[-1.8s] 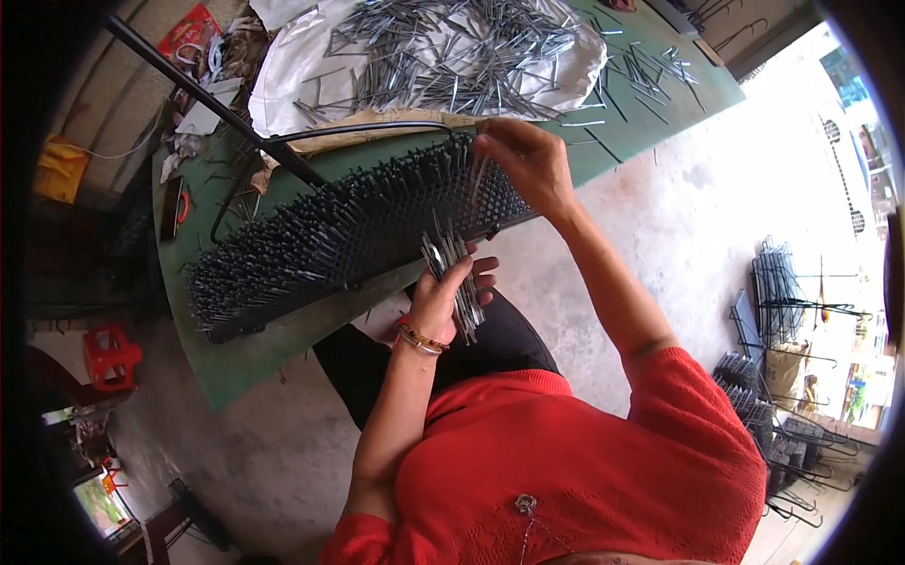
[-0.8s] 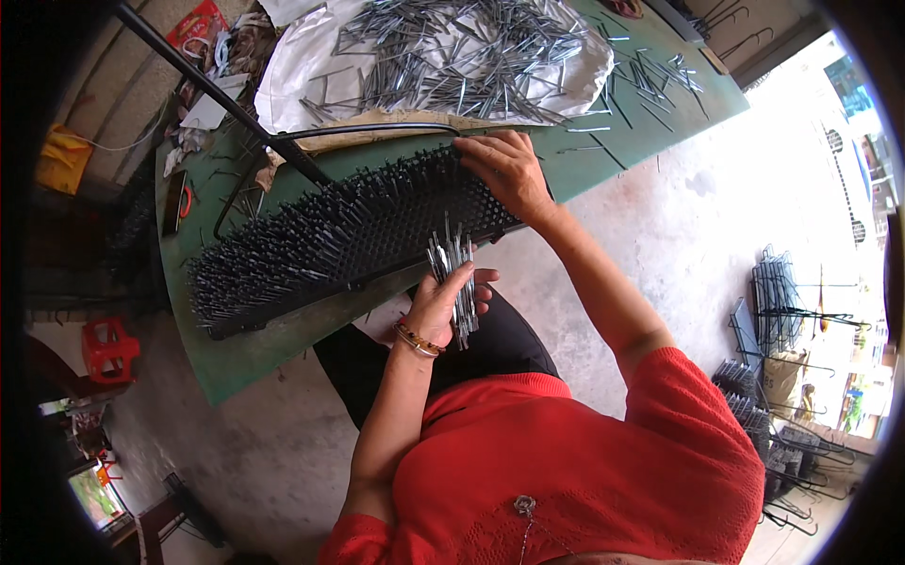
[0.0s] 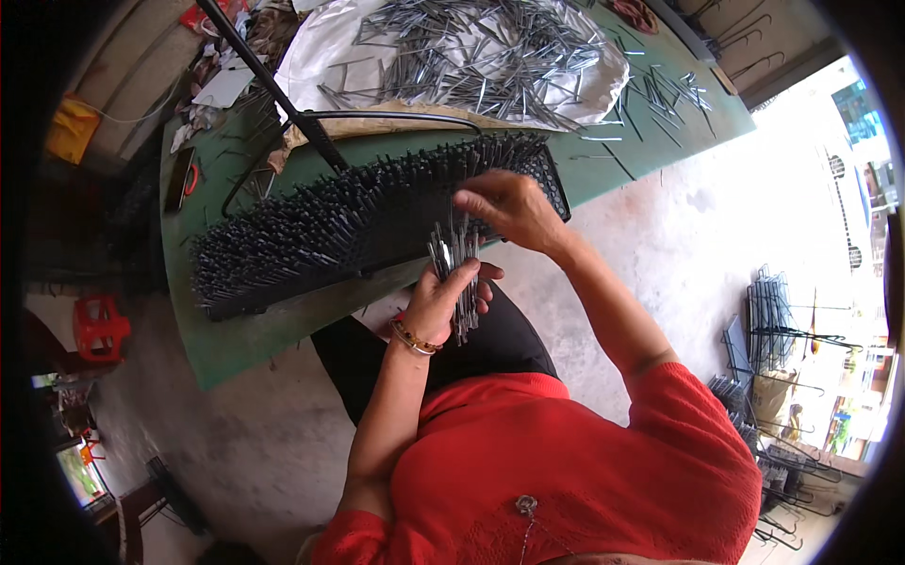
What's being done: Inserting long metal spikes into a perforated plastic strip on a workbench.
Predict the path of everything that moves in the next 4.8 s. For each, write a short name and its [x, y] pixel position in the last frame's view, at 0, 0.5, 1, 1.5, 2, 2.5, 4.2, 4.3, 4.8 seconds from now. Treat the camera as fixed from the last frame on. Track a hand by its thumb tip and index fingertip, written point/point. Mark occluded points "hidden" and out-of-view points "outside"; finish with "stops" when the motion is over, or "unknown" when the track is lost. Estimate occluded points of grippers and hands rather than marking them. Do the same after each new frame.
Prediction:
bundle of long metal spikes: [457, 275] [439, 282] stops
few thin metal spikes: hidden hidden hidden [439, 247] [441, 179] [439, 177] hidden hidden hidden
left hand: [473, 263]/[481, 248] [455, 265]/[465, 260] stops
right hand: [464, 198]/[469, 193] [441, 157]/[441, 143] [428, 177]/[423, 163] [438, 222]/[444, 228] [445, 152]/[448, 136] [443, 159]/[446, 139] [458, 150]/[455, 140] [454, 161]/[451, 150] [445, 182]/[436, 157]

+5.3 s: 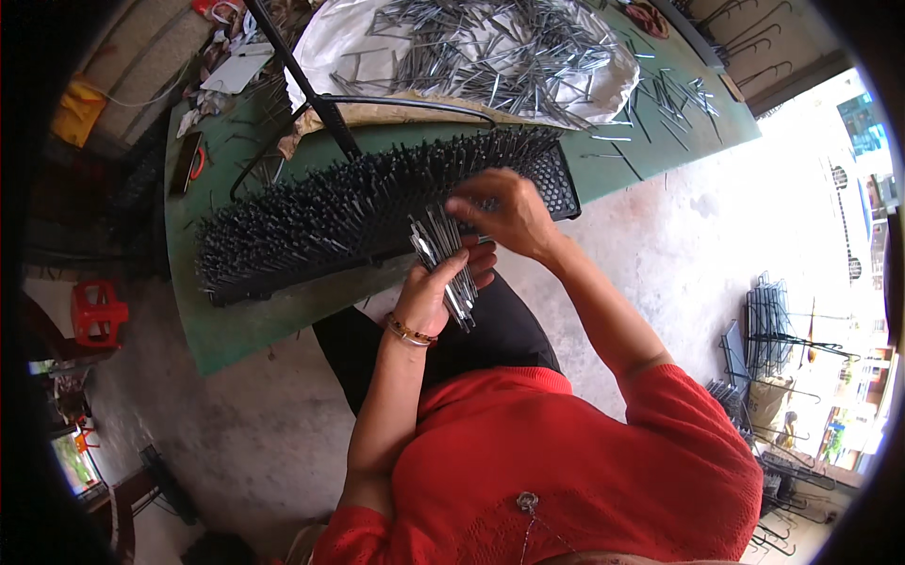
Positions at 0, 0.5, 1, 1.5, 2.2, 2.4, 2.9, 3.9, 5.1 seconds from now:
bundle of long metal spikes: [445, 266] [456, 265] [452, 265] [450, 263] [466, 262] [463, 264] [458, 265] [462, 263] [475, 260]
few thin metal spikes: [452, 233] [480, 169] [471, 170] hidden hidden hidden hidden hidden hidden
few thin metal spikes: hidden hidden hidden [465, 216] [504, 163] [493, 163] [480, 165] hidden hidden
left hand: [463, 254]/[474, 239] [473, 253]/[483, 244] [466, 254]/[474, 244] [469, 251]/[477, 241] [485, 253]/[494, 244] [481, 253]/[490, 243] [474, 254]/[483, 244] [478, 251]/[486, 242] [497, 247]/[507, 235]
right hand: [458, 204]/[463, 187] [491, 141]/[491, 135] [481, 153]/[482, 138] [471, 187]/[475, 176] [513, 145]/[519, 143] [505, 142]/[510, 132] [489, 153]/[492, 136] [492, 152]/[496, 126] [523, 184]/[521, 185]

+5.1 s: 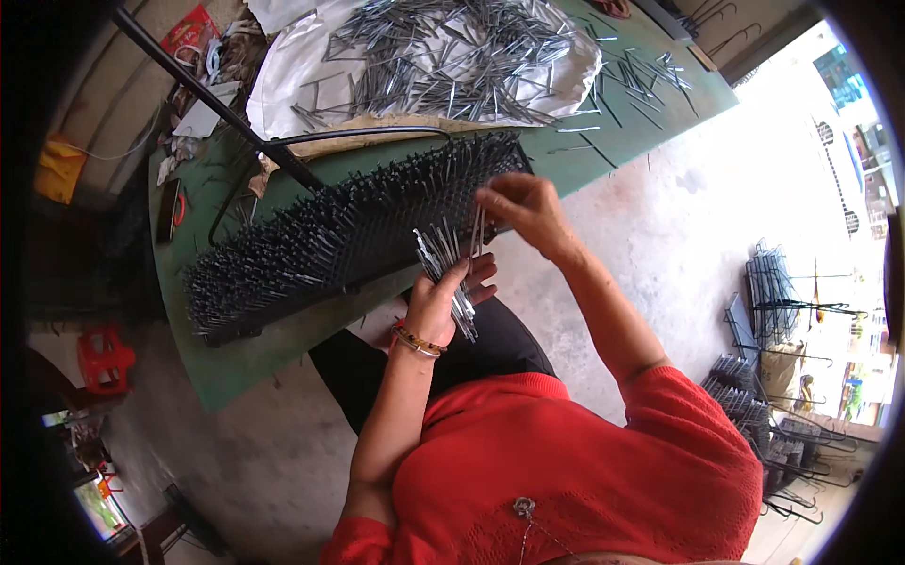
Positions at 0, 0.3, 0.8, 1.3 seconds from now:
few thin metal spikes: [478, 229] [484, 162] [470, 169] [472, 166]
right hand: [483, 194]/[484, 194] [495, 137]/[498, 128] [480, 155]/[481, 139] [478, 154]/[482, 139]

